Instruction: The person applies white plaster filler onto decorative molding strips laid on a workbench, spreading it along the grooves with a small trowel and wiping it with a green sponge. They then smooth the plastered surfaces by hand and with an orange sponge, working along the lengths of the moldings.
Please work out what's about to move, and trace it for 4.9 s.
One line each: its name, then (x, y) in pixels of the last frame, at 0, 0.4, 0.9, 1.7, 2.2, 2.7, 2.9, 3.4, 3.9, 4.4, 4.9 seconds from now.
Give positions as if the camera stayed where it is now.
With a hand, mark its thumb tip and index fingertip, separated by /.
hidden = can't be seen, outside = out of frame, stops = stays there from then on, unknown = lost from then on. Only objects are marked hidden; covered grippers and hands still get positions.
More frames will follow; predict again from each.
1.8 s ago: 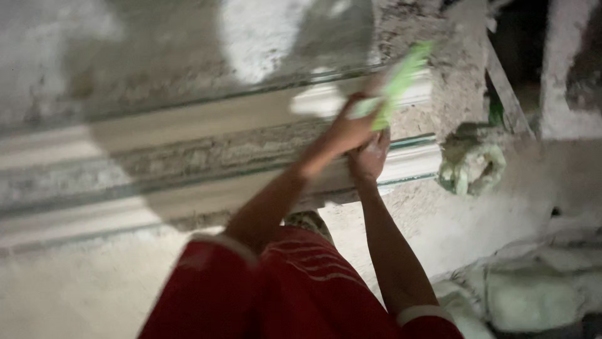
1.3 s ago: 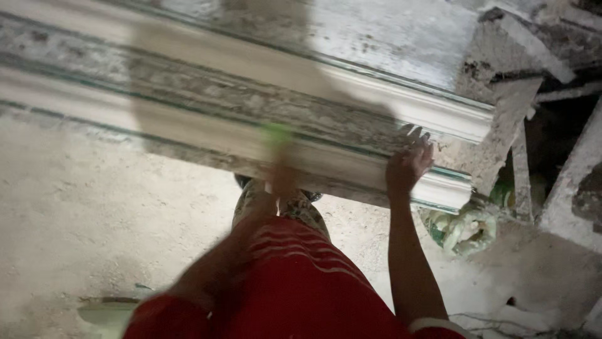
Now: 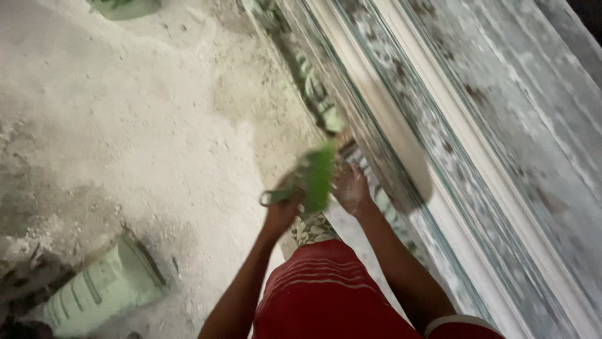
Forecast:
green hand brush: (312, 181) (247, 108) (255, 19) outside outside outside outside outside outside outside outside
left hand: (299, 187)/(297, 171) (244, 113)/(241, 101) (244, 17)/(248, 12) outside outside outside outside outside outside outside outside
right hand: (353, 157)/(333, 155) (313, 79)/(307, 84) (287, 37)/(283, 39) outside outside outside outside outside outside outside outside

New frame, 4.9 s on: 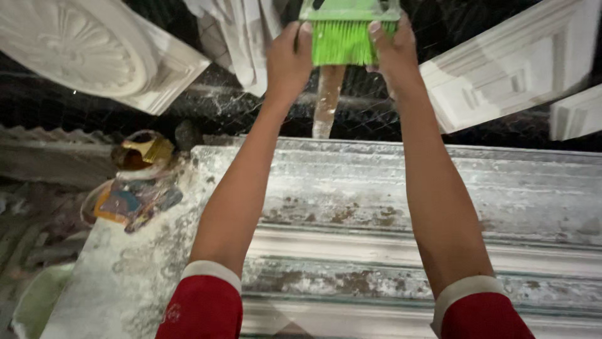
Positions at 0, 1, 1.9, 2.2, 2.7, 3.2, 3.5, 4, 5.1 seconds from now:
long plaster-coated molding mold: (395, 252) (395, 252) (349, 254) (362, 258) (370, 265) (366, 257) (366, 246) (387, 239) (413, 240)
left hand: (307, 26)/(305, 28) (209, 270)/(204, 260) (198, 240)/(197, 241) (200, 249)/(192, 245) (223, 246)/(186, 238) (214, 238)/(187, 226) (225, 227)/(211, 202) (306, 234)/(318, 220) (287, 230)/(297, 220)
right hand: (369, 26)/outside (336, 279)/(336, 280) (319, 278)/(314, 279) (328, 277)/(329, 275) (336, 272)/(348, 278) (338, 254)/(335, 269) (334, 233)/(335, 246) (337, 231)/(335, 233) (516, 232)/(525, 238)

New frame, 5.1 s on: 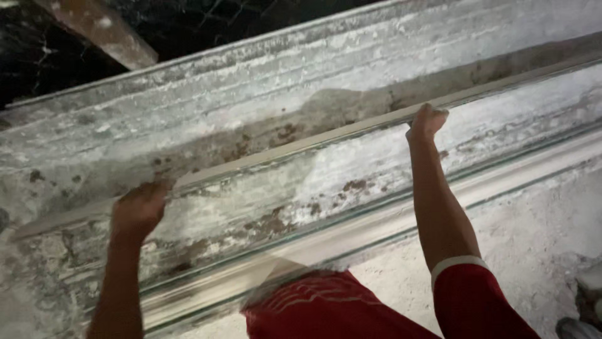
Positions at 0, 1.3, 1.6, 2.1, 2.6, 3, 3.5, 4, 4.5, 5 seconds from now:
long plaster-coated molding mold: (329, 135) (296, 141) (298, 136) (314, 107) stops
long plaster-coated molding mold: (376, 223) (376, 223) (376, 223) (376, 223) (376, 223) (320, 218) (328, 223) (332, 224) (332, 211) (319, 196)
left hand: (165, 194)/(171, 177) (188, 154)/(161, 145) (188, 152)/(166, 139) (197, 173)/(174, 151) (152, 267)/(122, 266) (90, 323)/outside (100, 306)/(63, 324) (85, 314)/(57, 327) (80, 296)/(48, 299) (239, 246)/(240, 222)
right hand: (428, 94)/(439, 96) (404, 80)/(415, 76) (405, 80)/(414, 74) (354, 105)/(363, 92) (338, 184)/(337, 182) (342, 231)/(345, 237) (328, 250)/(322, 257) (336, 247)/(322, 250) (330, 219)/(325, 224) (316, 201)/(304, 201)

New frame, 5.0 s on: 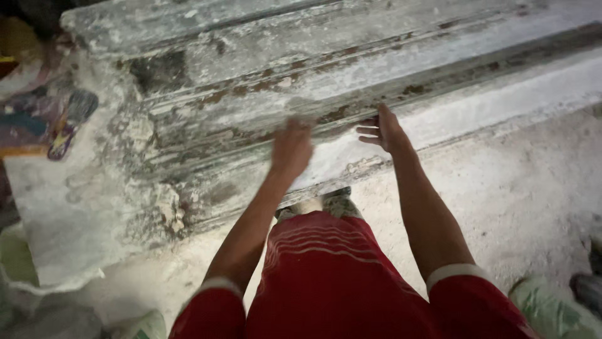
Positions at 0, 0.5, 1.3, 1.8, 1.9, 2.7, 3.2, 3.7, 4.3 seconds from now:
long plaster-coated molding mold: (367, 118) (366, 118) (398, 107) (379, 60) (375, 61) (369, 60) (363, 63) (334, 38) (334, 38)
left hand: (307, 140)/(311, 114) (330, 136)/(338, 122) (329, 102)/(331, 99) (319, 43)/(325, 42) (318, 46)/(321, 43) (310, 46)/(301, 31) (311, 42)/(304, 27) (336, 77)/(324, 62) (288, 104)/(268, 91)
right hand: (380, 97)/(363, 107) (399, 122)/(377, 125) (569, 46)/(579, 45) outside outside outside outside (432, 25)/(437, 14) (312, 82)/(295, 92)

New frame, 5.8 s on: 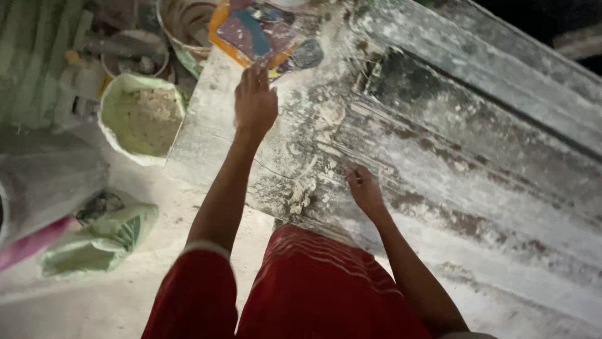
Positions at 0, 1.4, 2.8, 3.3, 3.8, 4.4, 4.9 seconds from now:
flat orange scraper: (240, 40) (252, 39) (265, 135) (279, 205) (299, 210) (281, 157) (332, 145)
left hand: (269, 87)/(257, 65) (223, 18)/(222, 15) (252, 143)/(259, 133) (262, 215)/(270, 213) (295, 227)/(302, 223) (269, 170)/(281, 175) (312, 145)/(323, 146)
right hand: (347, 168)/(348, 163) (285, 112)/(293, 90) (301, 151)/(304, 136) (329, 262)/(335, 258) (351, 255)/(342, 245) (380, 262)/(383, 262) (374, 263)/(375, 260)

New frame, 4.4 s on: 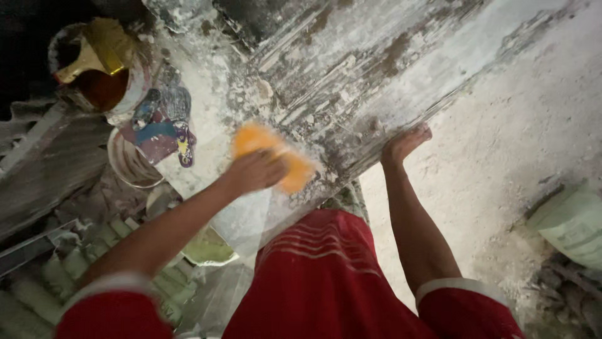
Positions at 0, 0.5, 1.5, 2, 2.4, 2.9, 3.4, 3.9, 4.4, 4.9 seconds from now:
flat orange scraper: (274, 157) (279, 110) (284, 81) (353, 34) (311, 62) (308, 113) (436, 51) (427, 98) (506, 46) (418, 96)
left hand: (282, 173)/(292, 165) (269, 129)/(277, 118) (277, 67)/(269, 58) (348, 10)/outside (311, 28)/(289, 12) (308, 97)/(297, 79) (437, 37)/(419, 23) (432, 110)/(443, 103) (537, 43)/(536, 42) (424, 118)/(438, 102)
right hand: (433, 116)/(438, 111) (433, 121)/(433, 116) (434, 114)/(437, 109) (434, 113)/(438, 113) (430, 112)/(436, 114) (427, 114)/(437, 113) (516, 90)/(485, 87) (528, 102)/(508, 99) (563, 105)/(540, 101) (523, 101)/(512, 95)

